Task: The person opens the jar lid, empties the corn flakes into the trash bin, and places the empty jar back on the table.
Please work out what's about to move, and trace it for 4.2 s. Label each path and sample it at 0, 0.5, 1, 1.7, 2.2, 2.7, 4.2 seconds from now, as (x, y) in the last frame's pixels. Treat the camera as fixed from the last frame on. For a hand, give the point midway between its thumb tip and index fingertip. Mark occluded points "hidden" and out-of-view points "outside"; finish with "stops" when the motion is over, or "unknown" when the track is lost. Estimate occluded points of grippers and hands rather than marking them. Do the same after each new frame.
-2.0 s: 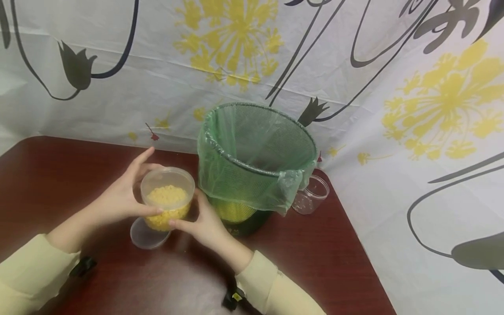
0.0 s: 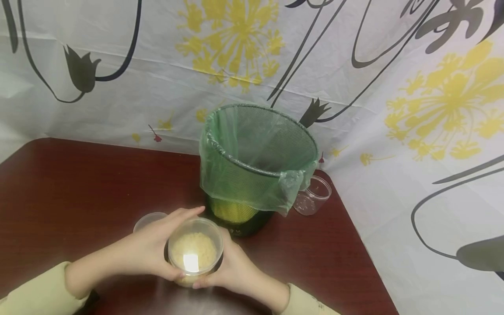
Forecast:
clear plastic jar of corn flakes: (194, 252) (194, 258) (192, 261) (192, 264) stops
translucent round jar lid: (195, 246) (194, 252) (192, 256) stops
left hand: (200, 241) (200, 250) (199, 256) (204, 265) (200, 274) (202, 275) (205, 266)
right hand: (203, 253) (201, 259) (200, 263) stops

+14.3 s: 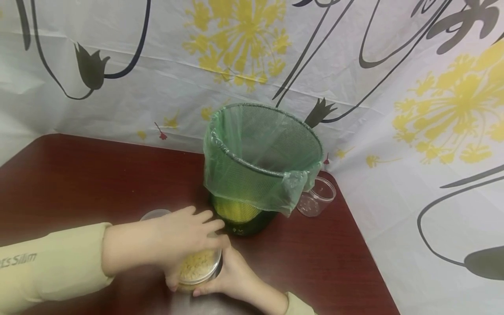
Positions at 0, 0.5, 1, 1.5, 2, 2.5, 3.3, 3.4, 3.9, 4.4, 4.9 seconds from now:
translucent round jar lid: (194, 254) (194, 254) (195, 253) (195, 254) (195, 253) (193, 248) (190, 228) (188, 226) (182, 207) (174, 191) (164, 182)
left hand: (206, 267) (202, 269) (203, 268) (208, 264) (207, 256) (207, 249) (205, 226) (204, 224) (197, 206) (188, 191) (178, 180)

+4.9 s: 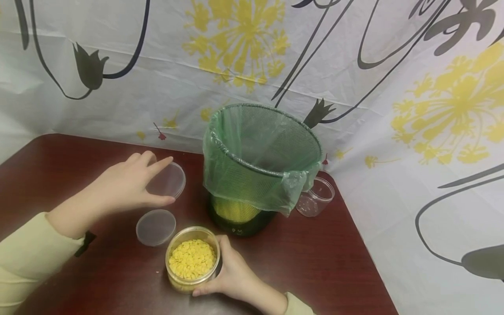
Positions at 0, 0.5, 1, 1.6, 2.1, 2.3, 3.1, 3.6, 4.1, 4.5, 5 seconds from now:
translucent round jar lid: (164, 182) (153, 179) (142, 179) (130, 187) (124, 196) (122, 198) (119, 203) stops
left hand: (178, 180) (165, 176) (154, 176) (142, 183) (137, 191) (136, 193) (134, 198) (133, 199) (135, 194) (145, 187) (158, 172)

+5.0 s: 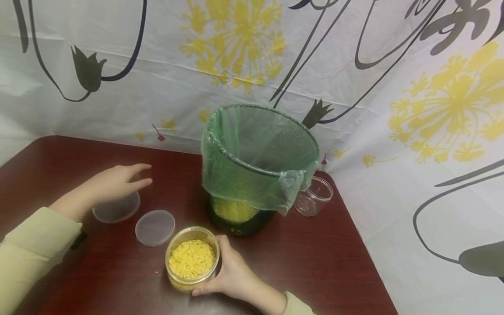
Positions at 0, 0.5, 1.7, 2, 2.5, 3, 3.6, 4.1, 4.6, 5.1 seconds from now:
clear plastic jar of corn flakes: (192, 260) (193, 259) (202, 257) (206, 254) (211, 248) (224, 238) (240, 231) (266, 216) (301, 175) (327, 128)
left hand: (157, 173) (167, 151) (187, 130) (196, 125) (215, 123) (217, 122) (215, 125) stops
right hand: (204, 266) (203, 266) (215, 262) (218, 260) (223, 254) (235, 245) (251, 241) (276, 227) (312, 190) (336, 140)

